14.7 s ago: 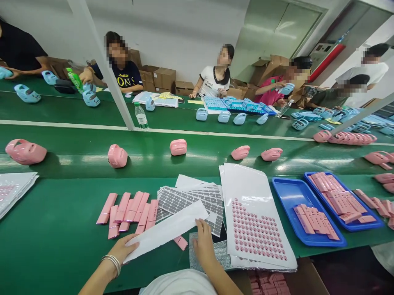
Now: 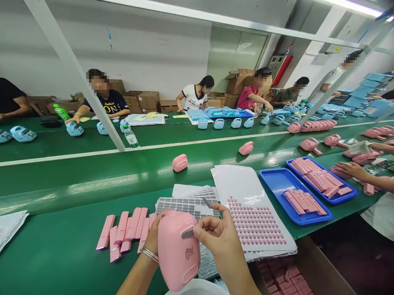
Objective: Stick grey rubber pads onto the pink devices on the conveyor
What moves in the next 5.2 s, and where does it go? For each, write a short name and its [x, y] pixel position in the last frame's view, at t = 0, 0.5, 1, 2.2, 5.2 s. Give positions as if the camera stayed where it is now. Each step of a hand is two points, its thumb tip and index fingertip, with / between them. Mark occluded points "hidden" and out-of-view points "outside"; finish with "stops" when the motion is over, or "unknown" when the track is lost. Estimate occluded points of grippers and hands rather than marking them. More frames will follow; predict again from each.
rounded pink device with handle: hidden hidden [172, 236] [169, 232] [179, 166]
right hand: [194, 225]/[211, 207] [194, 226]/[212, 207] [196, 230]/[198, 237] [186, 240]/[188, 248] [293, 278]/[289, 276]

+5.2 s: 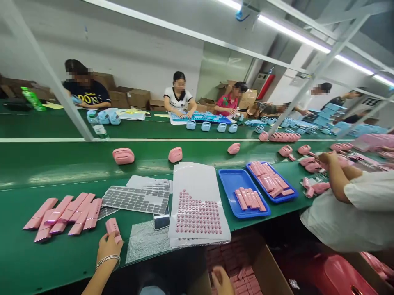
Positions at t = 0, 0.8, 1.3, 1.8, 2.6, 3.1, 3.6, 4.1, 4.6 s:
slim pink toy microphone: [113, 230] [103, 219] [81, 268] [124, 254] [186, 211] [185, 212] [185, 211] [217, 194] hidden
left hand: [119, 237]/[119, 234] [94, 232]/[101, 217] [52, 271]/[60, 261] [103, 242]/[117, 228] [179, 197]/[181, 192] [179, 197]/[181, 192] [179, 196]/[182, 191] [182, 205]/[177, 202] [101, 228]/[88, 234]
right hand: [208, 259]/[207, 258] [184, 189]/[189, 186] unknown

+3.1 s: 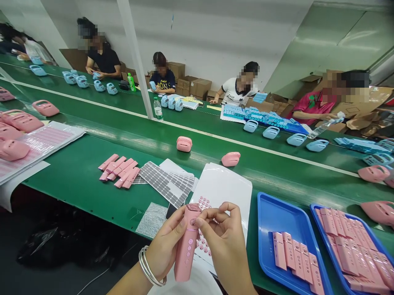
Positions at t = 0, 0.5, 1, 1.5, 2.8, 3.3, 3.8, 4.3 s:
slim pink toy microphone: [187, 243] [188, 239] [246, 227] hidden hidden hidden hidden hidden
left hand: [189, 216]/[196, 208] [190, 214]/[197, 207] [197, 214]/[194, 207] [132, 192]/[124, 191] unknown
right hand: [200, 216]/[217, 212] [201, 213]/[216, 212] [243, 225]/[239, 227] [235, 221]/[237, 215] unknown

